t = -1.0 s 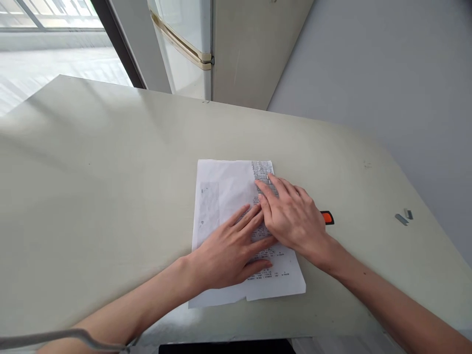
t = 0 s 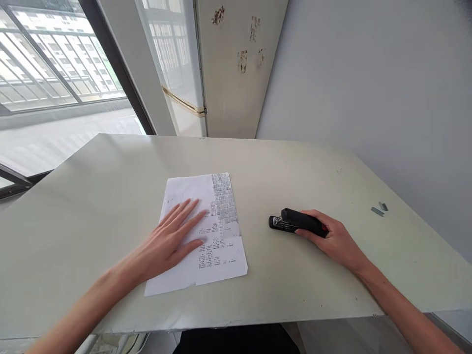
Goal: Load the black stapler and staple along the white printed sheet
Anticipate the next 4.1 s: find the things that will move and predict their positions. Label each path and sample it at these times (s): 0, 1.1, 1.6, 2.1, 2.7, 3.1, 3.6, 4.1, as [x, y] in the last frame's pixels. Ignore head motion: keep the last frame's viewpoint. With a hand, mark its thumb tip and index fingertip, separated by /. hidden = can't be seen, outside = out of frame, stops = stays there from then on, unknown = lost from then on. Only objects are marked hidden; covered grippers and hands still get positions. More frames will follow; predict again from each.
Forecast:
black stapler: [297, 222] [307, 181] [253, 194] [250, 195] [242, 204] [229, 206] [246, 180] [227, 176]
white printed sheet: [198, 230] [319, 215] stops
left hand: [200, 244]/[209, 213] [276, 208]/[277, 196] [217, 180]/[217, 186] [208, 174]/[210, 180] [206, 183]/[224, 185] [205, 189]/[215, 187] [201, 187]/[208, 178] [209, 201]/[212, 173]
right hand: [297, 229]/[296, 218] [307, 188]/[306, 180] [258, 193]/[253, 188] [272, 186]/[263, 185] [262, 207]/[250, 207] [245, 209]/[237, 218] [252, 187]/[254, 179] [227, 182]/[235, 177]

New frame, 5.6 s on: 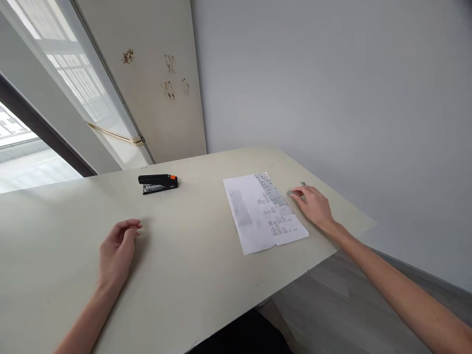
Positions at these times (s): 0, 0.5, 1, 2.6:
left hand: [138, 229]/[140, 224] [135, 237]/[139, 233] [135, 241]/[140, 238] outside
right hand: [290, 193]/[290, 193] [299, 189]/[305, 178] [295, 190]/[295, 184] outside/[204, 334]

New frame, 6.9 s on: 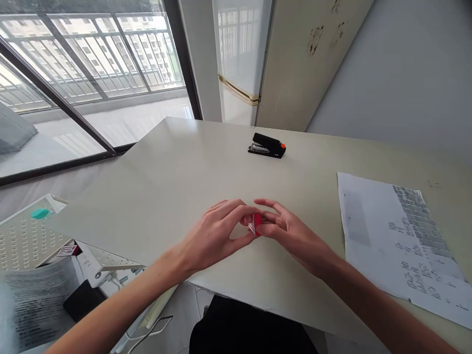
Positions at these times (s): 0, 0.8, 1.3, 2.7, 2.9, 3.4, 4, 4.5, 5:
red and white staple box: [255, 223] [264, 224] [260, 222] [262, 229] [265, 229] [262, 227] [263, 229] stops
left hand: [257, 231]/[262, 217] [269, 228]/[279, 216] [260, 232]/[260, 213] [245, 236]/[246, 222] [246, 237]/[246, 222] [237, 229]/[240, 221] [237, 229]/[245, 223] [244, 234]/[252, 224] [249, 226]/[251, 222]
right hand: [254, 224]/[253, 202] [274, 219]/[258, 204] [284, 215]/[263, 212] [271, 237]/[264, 222] [273, 237]/[265, 222] [260, 235]/[254, 221] stops

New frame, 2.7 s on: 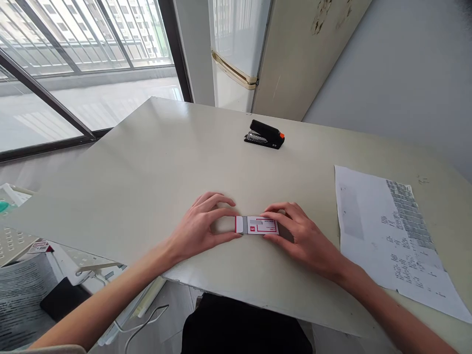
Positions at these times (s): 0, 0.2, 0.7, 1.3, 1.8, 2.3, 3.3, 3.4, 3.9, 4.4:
silver staple strip: hidden hidden hidden [237, 219] [245, 219] [246, 218] [236, 186] stops
left hand: [240, 234]/[241, 219] [242, 234]/[242, 218] [232, 225]/[235, 218] [232, 226]/[240, 220] [240, 231]/[248, 221] [245, 223]/[247, 218] [243, 228]/[254, 231] [240, 225]/[248, 225] [243, 225]/[243, 220] [245, 225]/[248, 218]
right hand: [268, 234]/[260, 217] [270, 234]/[261, 218] [256, 232]/[250, 217] [256, 231]/[252, 217] stops

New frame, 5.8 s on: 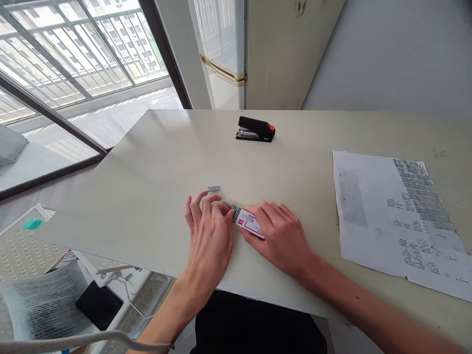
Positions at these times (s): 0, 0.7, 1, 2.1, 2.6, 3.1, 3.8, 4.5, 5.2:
silver staple strip: [232, 209] [209, 192] [212, 188] [219, 193] stops
silver staple strip: hidden hidden hidden hidden hidden [229, 214] [210, 214] [212, 227] [220, 211]
left hand: [229, 211]/[231, 216] [207, 190]/[207, 194] [209, 184]/[208, 188] [234, 216]/[231, 215] [231, 211]/[231, 216] [228, 214]/[226, 221] [212, 218]/[208, 222] [222, 230]/[219, 229] [221, 187]/[232, 182]

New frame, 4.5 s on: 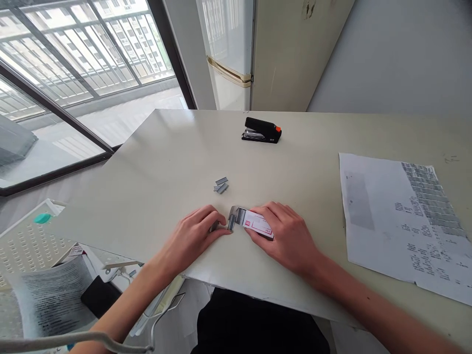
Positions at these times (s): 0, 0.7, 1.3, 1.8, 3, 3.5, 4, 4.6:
red and white staple box: [257, 222] [263, 221] [250, 241] [201, 338] [134, 270] [144, 278] stops
silver staple strip: [217, 225] [225, 210] [233, 196] stops
left hand: [229, 229]/[225, 227] [228, 185]/[239, 181] [216, 235]/[241, 243] [181, 337]/[208, 317] [124, 270]/[131, 267] [126, 278]/[135, 275] unknown
right hand: [250, 226]/[250, 214] [252, 226]/[253, 215] [242, 250]/[239, 232] [192, 353]/[178, 326] outside outside outside/[196, 353] outside/[200, 346]

